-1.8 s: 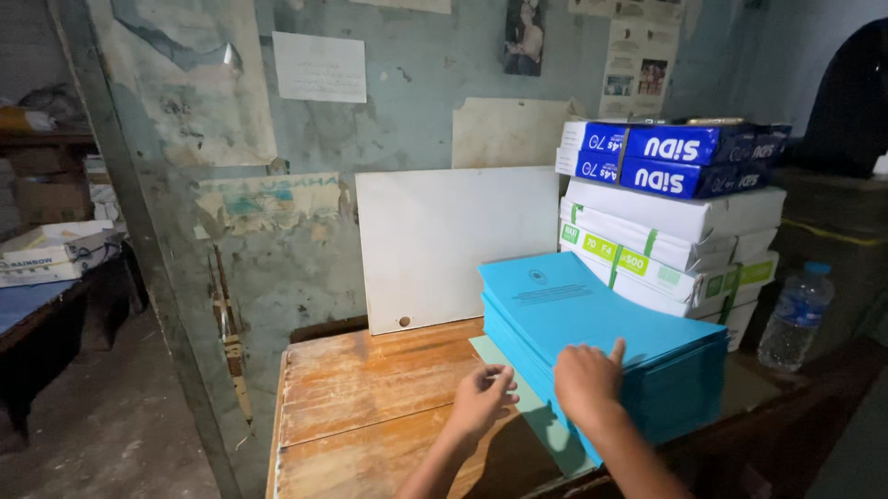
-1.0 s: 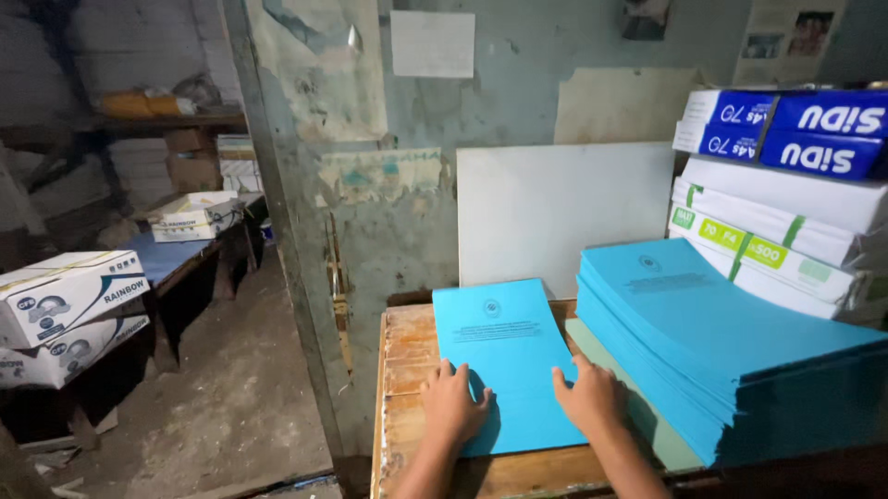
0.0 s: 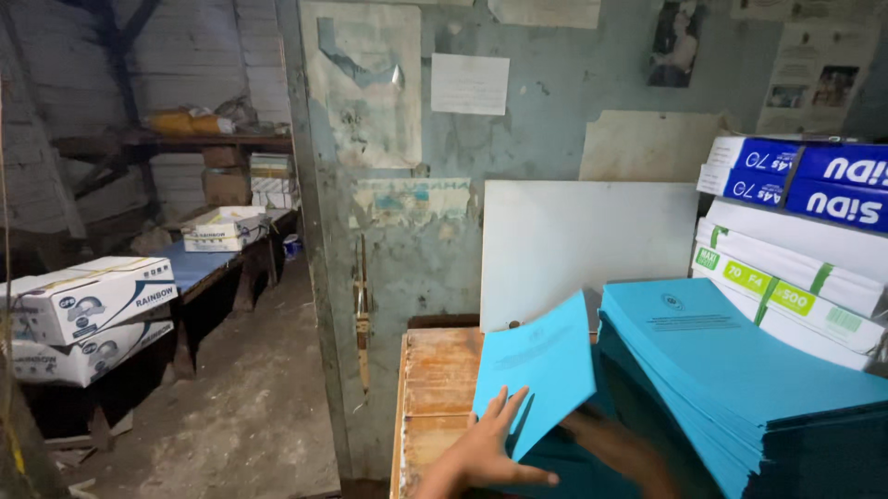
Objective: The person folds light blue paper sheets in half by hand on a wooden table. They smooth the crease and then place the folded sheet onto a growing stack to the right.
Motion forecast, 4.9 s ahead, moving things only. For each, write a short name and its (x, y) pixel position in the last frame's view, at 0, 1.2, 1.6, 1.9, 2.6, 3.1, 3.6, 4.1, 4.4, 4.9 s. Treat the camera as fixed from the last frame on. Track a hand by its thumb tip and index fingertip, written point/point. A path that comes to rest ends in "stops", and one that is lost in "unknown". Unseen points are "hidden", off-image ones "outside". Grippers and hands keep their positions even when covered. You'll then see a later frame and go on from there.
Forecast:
light blue paper folder: (538, 381) (477, 402) (477, 400) (456, 411) (451, 418) (452, 424) (443, 435) (440, 441) (449, 438) (451, 443)
left hand: (545, 472)/(528, 390) (468, 445)/(475, 418) (514, 457)/(474, 405) (520, 488)/(453, 420) outside/(516, 449) outside/(515, 451) outside/(509, 470) outside/(580, 460) outside/(586, 461) outside/(584, 472)
right hand: (556, 406)/(545, 393) (523, 476)/(516, 450) outside outside/(528, 484) (534, 490)/(557, 448) (579, 460)/(592, 438) outside/(579, 483) (575, 478)/(576, 450) (555, 431)/(564, 404) (542, 383)/(560, 362)

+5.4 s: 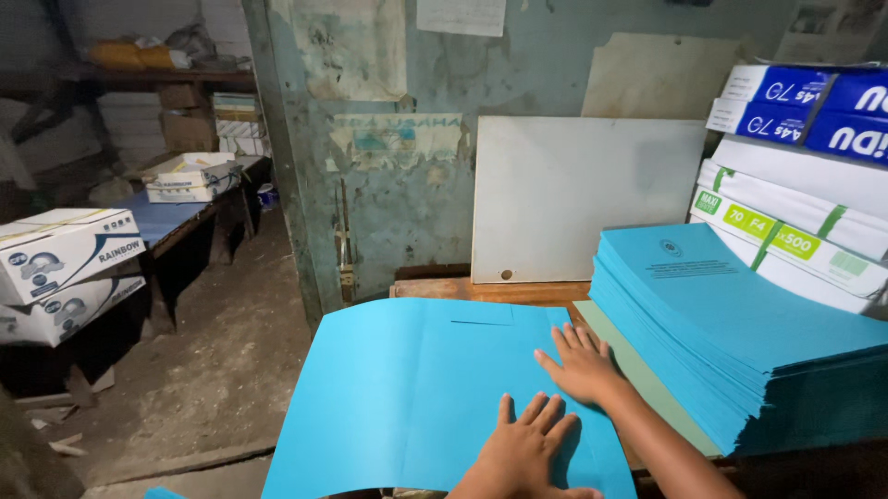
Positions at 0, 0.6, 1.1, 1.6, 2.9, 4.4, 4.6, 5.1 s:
light blue paper folder: (441, 395) (434, 392) (438, 391) (442, 395) (450, 435) (445, 431) stops
left hand: (596, 495)/(574, 414) (591, 495)/(552, 399) (578, 493)/(551, 399) outside/(550, 399) (520, 417)/(494, 363) (482, 362)/(473, 340) (479, 365)/(473, 339) (506, 373)/(473, 340)
right hand: (537, 354)/(554, 326) (574, 442)/(577, 404) (549, 386)/(559, 355) (534, 335)/(549, 315) (534, 379)/(548, 340) (479, 354)/(484, 335) (477, 347)/(482, 328) (510, 356)/(525, 333)

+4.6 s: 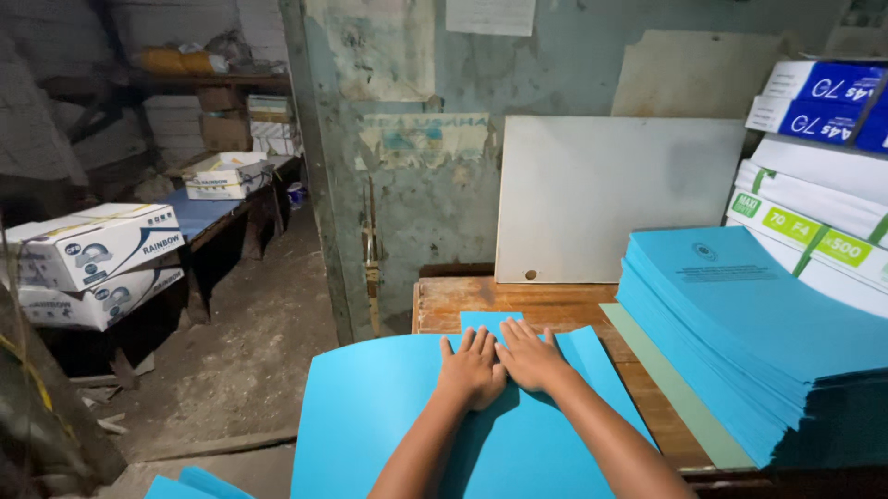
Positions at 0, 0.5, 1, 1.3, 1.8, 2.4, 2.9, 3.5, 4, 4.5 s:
light blue paper folder: (465, 423) (458, 422) (455, 421) (451, 405) (451, 382) (440, 381) (451, 388) (451, 385) (443, 387) (444, 389)
left hand: (497, 362)/(491, 337) (523, 371)/(491, 337) (530, 375)/(491, 329) (530, 369)/(499, 329) (548, 393)/(518, 354) (556, 398)/(520, 353) (555, 403)/(519, 356) (556, 400)/(521, 355) (562, 424)/(537, 373) (527, 490)/(529, 429)
right hand: (495, 345)/(501, 326) (528, 355)/(544, 333) (564, 433)/(580, 382) (560, 431)/(575, 387) (551, 402)/(567, 365) (571, 441)/(581, 400) (530, 336)/(557, 313) (546, 377)/(567, 347) (557, 403)/(569, 370) (554, 407)/(568, 371)

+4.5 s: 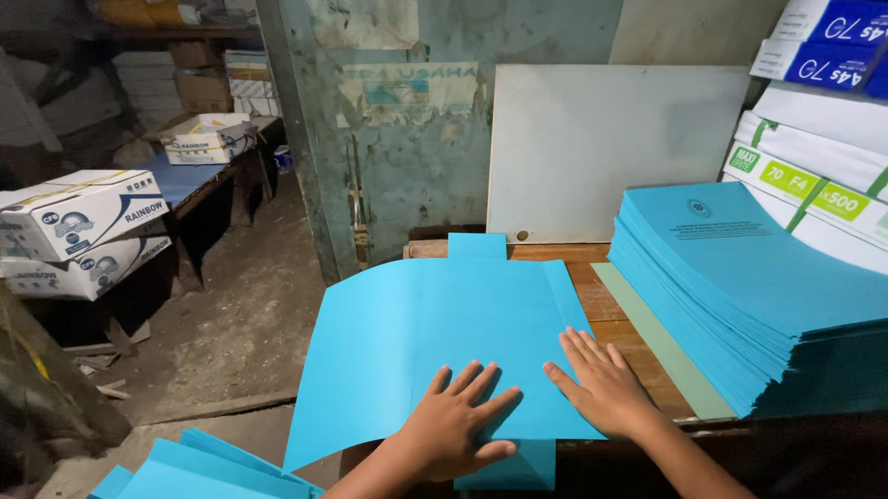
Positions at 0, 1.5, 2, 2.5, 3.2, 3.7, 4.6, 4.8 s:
light blue paper folder: (436, 352) (476, 381) (479, 375) (473, 381) (476, 379) (476, 364) (477, 363) (467, 365)
left hand: (517, 448)/(520, 390) (541, 401)/(543, 387) (541, 406)/(542, 386) (529, 380)/(494, 338) (515, 373)/(487, 330) (510, 348)/(479, 309) (553, 370)/(521, 323) (550, 374)/(513, 325)
right hand: (546, 368)/(561, 333) (504, 335)/(517, 303) (484, 324)/(494, 292) (519, 361)/(524, 324) (517, 359)/(522, 324) (509, 320)/(522, 290) (555, 365)/(567, 332) (539, 335)/(561, 302)

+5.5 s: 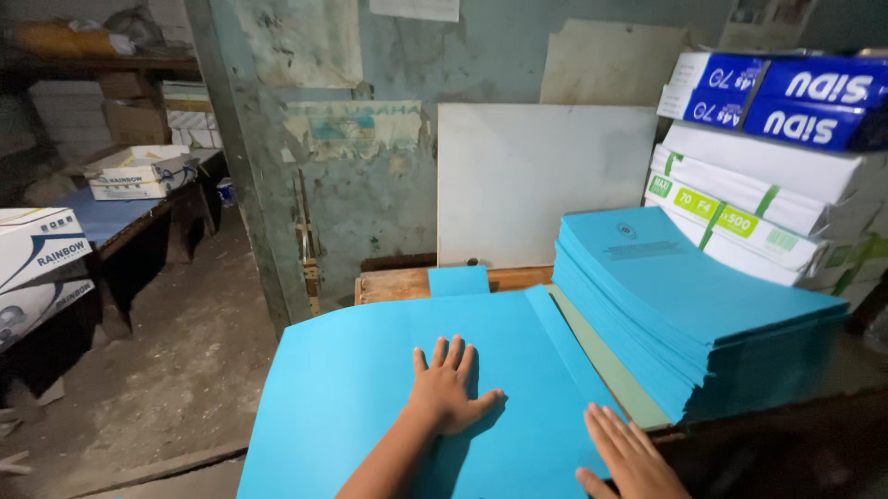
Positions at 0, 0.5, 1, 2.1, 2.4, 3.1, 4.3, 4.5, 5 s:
left hand: (503, 392)/(470, 345) (503, 391)/(472, 343) (505, 393)/(473, 344) (483, 313)/(473, 297) (465, 328)/(439, 306) (508, 395)/(485, 354) (516, 401)/(490, 363) (543, 459)/(527, 404) outside/(473, 442)
right hand: (574, 466)/(580, 410) (541, 394)/(551, 364) (499, 328)/(531, 302) (495, 310)/(523, 302) (495, 312)/(524, 303) (498, 324)/(527, 301) (537, 417)/(550, 375) (536, 403)/(538, 362) (534, 404)/(536, 366)

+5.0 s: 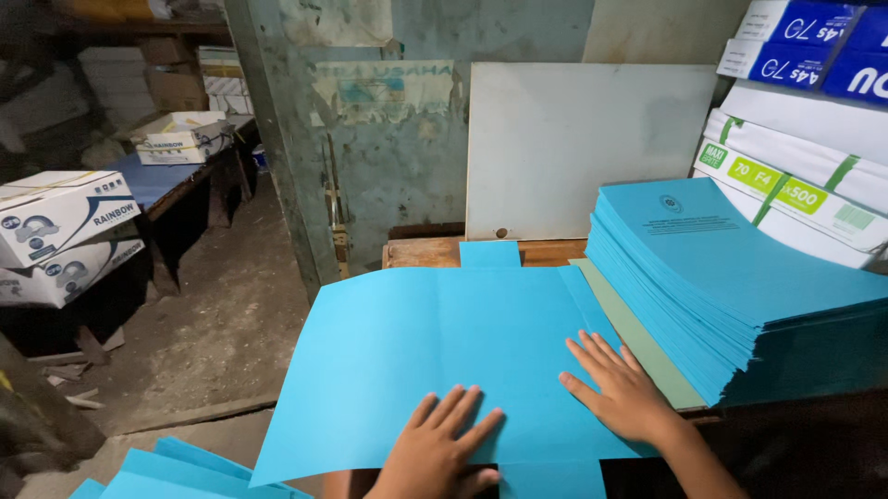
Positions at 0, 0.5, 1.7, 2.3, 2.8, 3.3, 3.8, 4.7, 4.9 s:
light blue paper folder: (444, 363) (450, 361) (533, 357) (535, 359) (462, 354) (448, 368) (452, 365) (249, 424) outside
left hand: (500, 471)/(498, 409) (350, 408)/(321, 395) (529, 480)/(540, 414) (529, 441)/(531, 410) (406, 418)/(390, 388) (439, 446)/(446, 407) (314, 394)/(286, 381) outside outside
right hand: (562, 377)/(566, 339) (557, 378)/(564, 339) (614, 353)/(602, 336) (619, 354)/(604, 343) (602, 369)/(598, 350) (598, 376)/(604, 350) (612, 385)/(635, 359) (461, 354)/(455, 340) (357, 371)/(351, 357)

